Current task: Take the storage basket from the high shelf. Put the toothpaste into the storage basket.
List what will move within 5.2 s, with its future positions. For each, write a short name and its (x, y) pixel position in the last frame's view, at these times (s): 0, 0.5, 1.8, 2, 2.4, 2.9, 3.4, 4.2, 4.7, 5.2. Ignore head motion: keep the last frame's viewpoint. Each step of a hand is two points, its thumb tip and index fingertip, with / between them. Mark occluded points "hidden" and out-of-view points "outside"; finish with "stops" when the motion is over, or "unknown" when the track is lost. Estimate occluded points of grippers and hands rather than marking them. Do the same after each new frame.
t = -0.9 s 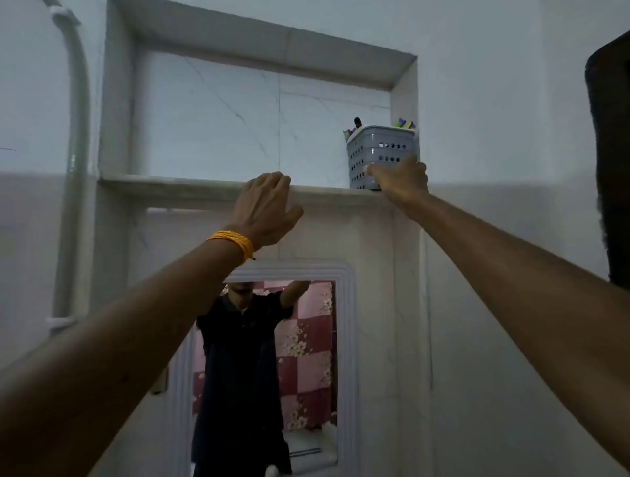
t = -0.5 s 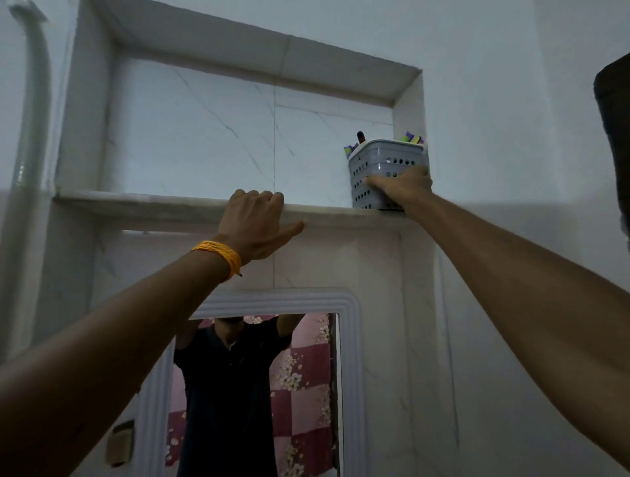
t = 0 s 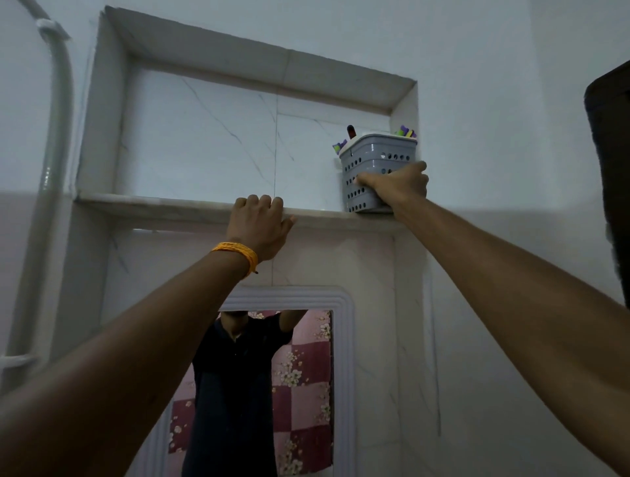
gray perforated storage basket: (378, 174) (388, 229) outside outside outside outside outside outside outside outside
left hand: (293, 215)/(271, 214) (305, 333)/(292, 300) outside outside outside outside outside outside outside outside
right hand: (354, 177)/(404, 172) (359, 240)/(413, 226) outside outside outside outside outside outside outside outside

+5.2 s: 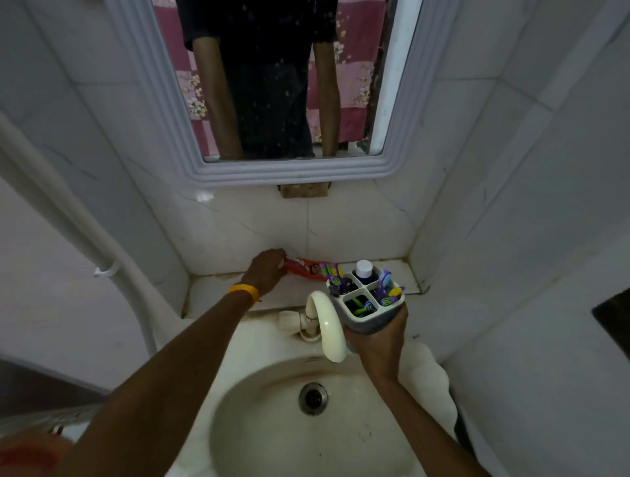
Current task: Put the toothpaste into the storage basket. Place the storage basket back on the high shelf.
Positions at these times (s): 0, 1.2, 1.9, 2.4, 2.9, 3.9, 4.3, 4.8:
gray perforated storage basket: (367, 302) (362, 302) (370, 304) (373, 304) (392, 276) hidden hidden hidden
red toothpaste tube with red cap: (308, 269) (371, 292) (377, 311) (378, 317) hidden hidden hidden hidden
left hand: (288, 270)/(284, 258) (368, 250)/(343, 257) (377, 298)/(366, 280) (376, 292)/(357, 279) (357, 214)/(339, 202) unknown
right hand: (337, 329)/(388, 293) (335, 323)/(383, 293) (342, 322)/(389, 295) (345, 321)/(388, 291) (364, 289)/(414, 251) unknown

